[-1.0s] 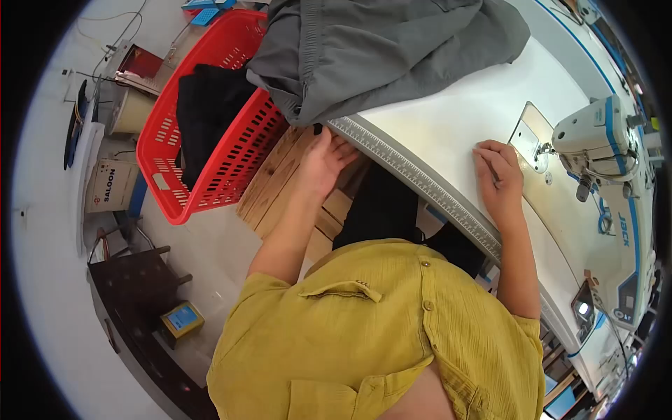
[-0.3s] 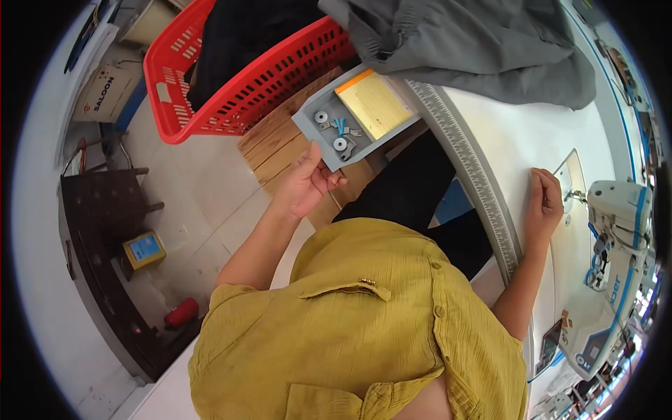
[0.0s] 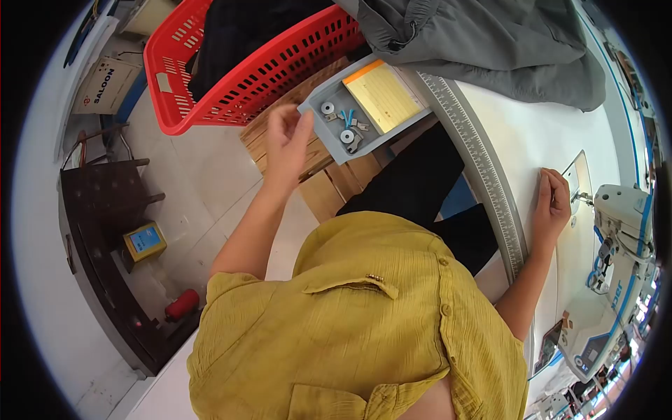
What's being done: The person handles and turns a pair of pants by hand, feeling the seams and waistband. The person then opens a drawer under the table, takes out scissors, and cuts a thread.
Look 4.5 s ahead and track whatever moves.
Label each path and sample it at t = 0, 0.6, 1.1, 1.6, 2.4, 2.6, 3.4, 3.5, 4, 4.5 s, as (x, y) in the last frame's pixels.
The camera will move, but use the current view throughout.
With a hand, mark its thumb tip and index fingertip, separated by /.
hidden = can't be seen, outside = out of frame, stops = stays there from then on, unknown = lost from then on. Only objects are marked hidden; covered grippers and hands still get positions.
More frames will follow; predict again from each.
small blue and metal presser foot: (349, 118) (349, 118) (360, 121) (368, 129) (521, 208) (529, 228) (564, 200) (565, 218) (579, 259) (573, 262)
thin loose thread: hidden hidden hidden hidden hidden (386, 136) (415, 166) stops
left hand: (310, 116)/(312, 111) (353, 120)/(342, 116) (361, 125)/(348, 124) (361, 133)/(358, 133) (508, 206)/(528, 208) (520, 225)/(541, 225) (436, 77)/(436, 110) (423, 56)/(426, 91) (373, 42)/(387, 70) (311, 111)/(310, 99)
right hand: (544, 180)/(541, 173) (544, 180)/(541, 173) (543, 181)/(541, 176) (543, 180)/(540, 175) (523, 196)/(509, 185) (532, 205)/(518, 195) (563, 199)/(560, 183) (569, 216)/(566, 200) (584, 260)/(583, 252) (581, 264)/(585, 259)

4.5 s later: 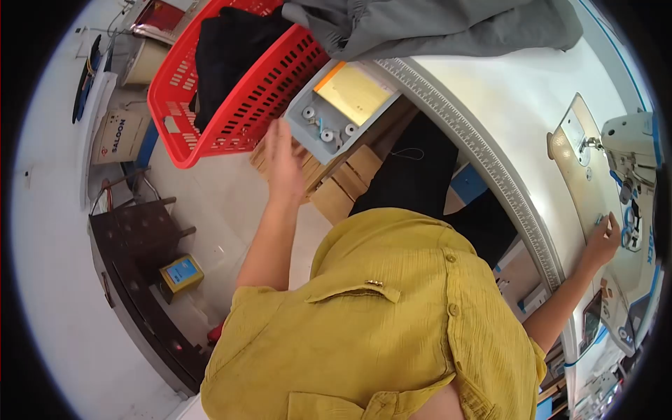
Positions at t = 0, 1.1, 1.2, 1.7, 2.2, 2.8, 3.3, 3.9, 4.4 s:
gray plastic drawer: (340, 107) (352, 95) (350, 94) (350, 94) (350, 94) (350, 94) (350, 94) (354, 91) (355, 89)
blue-handled scissors: (631, 224) (623, 200) (623, 199) (619, 220) (586, 275) (424, 192) (518, 230) (603, 249) (613, 221)
thin loose thread: (407, 154) (407, 154) (407, 154) (402, 119) (388, 128) (369, 131) hidden hidden hidden
left hand: (286, 122)/(288, 112) (321, 124)/(339, 120) (344, 135)/(352, 127) (405, 152)/(419, 133) (387, 142)/(402, 157) (366, 148)/(382, 162) (346, 169)/(346, 171) (342, 124)/(342, 123) (346, 122)/(343, 122)
right hand: (609, 221)/(612, 214) (618, 197)/(620, 189) (613, 202)/(618, 196) (632, 219)/(640, 210) (583, 285)/(595, 237) (451, 165)/(394, 184) (538, 245)/(494, 198) (604, 248)/(611, 245) (615, 223)/(621, 222)

